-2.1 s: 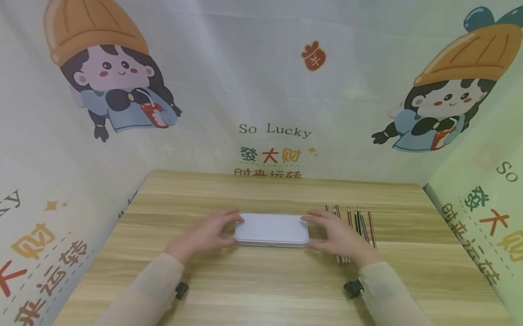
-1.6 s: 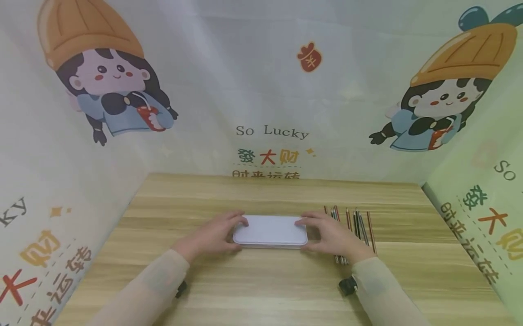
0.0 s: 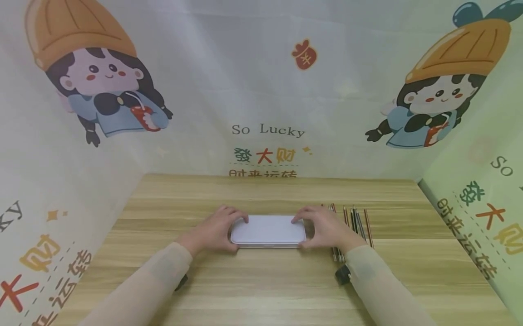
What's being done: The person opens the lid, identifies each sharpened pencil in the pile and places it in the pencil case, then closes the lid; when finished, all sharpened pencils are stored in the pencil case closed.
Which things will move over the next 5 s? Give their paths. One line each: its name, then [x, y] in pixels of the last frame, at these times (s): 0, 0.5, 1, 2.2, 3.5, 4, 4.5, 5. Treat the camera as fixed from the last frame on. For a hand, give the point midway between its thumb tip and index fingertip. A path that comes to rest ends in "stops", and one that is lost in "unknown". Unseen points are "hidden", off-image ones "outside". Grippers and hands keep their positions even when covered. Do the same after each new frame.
white hinged pencil case: [268, 231] [268, 231] [268, 230] [268, 230] [268, 223] [268, 221] stops
left hand: [238, 229] [238, 229] [238, 229] [237, 226] [231, 217] [231, 216] [234, 225] [235, 225]
right hand: [287, 229] [287, 229] [287, 229] [287, 225] [294, 196] [294, 194] [292, 194] [290, 195]

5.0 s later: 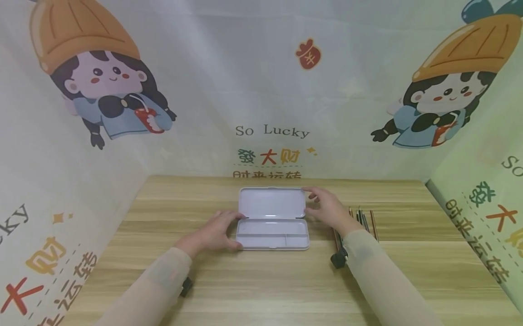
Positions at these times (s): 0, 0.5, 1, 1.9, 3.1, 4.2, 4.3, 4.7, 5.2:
silver striped pencil: hidden hidden hidden [372, 239] [372, 235] [318, 229] [311, 229] [294, 226] [278, 225]
right hand: [294, 196] [300, 191] [321, 198] [353, 223] [353, 221] [305, 225] [298, 225] [283, 222] [268, 223]

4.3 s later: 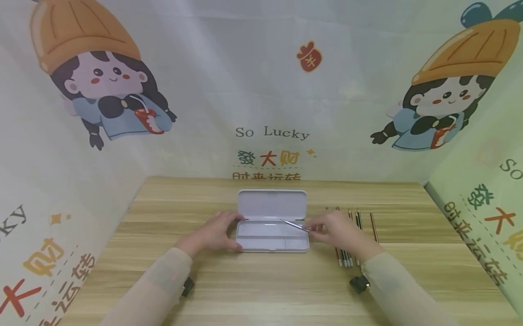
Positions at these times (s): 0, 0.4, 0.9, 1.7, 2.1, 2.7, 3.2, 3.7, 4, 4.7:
silver striped pencil: [311, 231] [294, 227] [278, 226] [273, 230] stops
right hand: [298, 226] [283, 224] [267, 225] [263, 225] [269, 223] [289, 224] [308, 221] [328, 222] [342, 225] [349, 226]

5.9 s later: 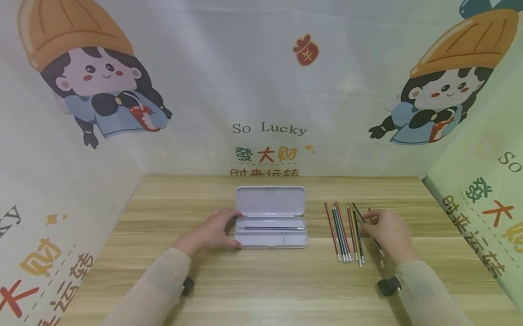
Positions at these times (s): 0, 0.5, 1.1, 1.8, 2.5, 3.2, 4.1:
dark blue pencil: [368, 227] [349, 222] [312, 225] [279, 222] [271, 225] stops
right hand: [349, 218] [333, 218] [301, 222] [270, 219] [264, 220] [270, 218] [301, 217]

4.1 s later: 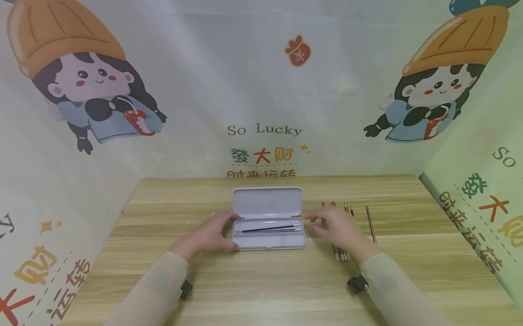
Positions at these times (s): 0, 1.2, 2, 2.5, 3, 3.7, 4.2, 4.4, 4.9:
dark green pencil: hidden [357, 235] [361, 233] [362, 233] [363, 230] [344, 227] [327, 227] [316, 227] [291, 226]
right hand: [299, 218] [340, 220] [345, 221] [346, 222] [343, 218] [327, 218] [310, 220] [300, 222] [280, 222]

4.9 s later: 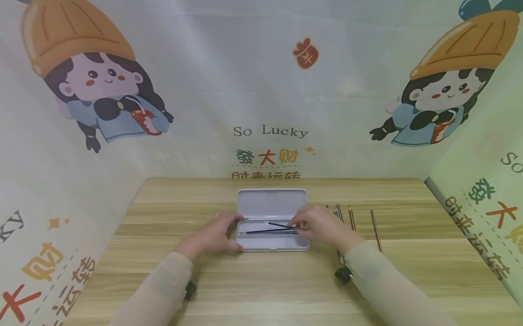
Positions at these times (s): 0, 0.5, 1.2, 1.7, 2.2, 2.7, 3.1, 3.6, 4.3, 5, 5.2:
dark green pencil: [295, 227] [282, 227] [273, 228] stops
right hand: [284, 224] [273, 224] [265, 222] [265, 223] [279, 219] [302, 218] [317, 219] [333, 222] [339, 223] [334, 221] [334, 221]

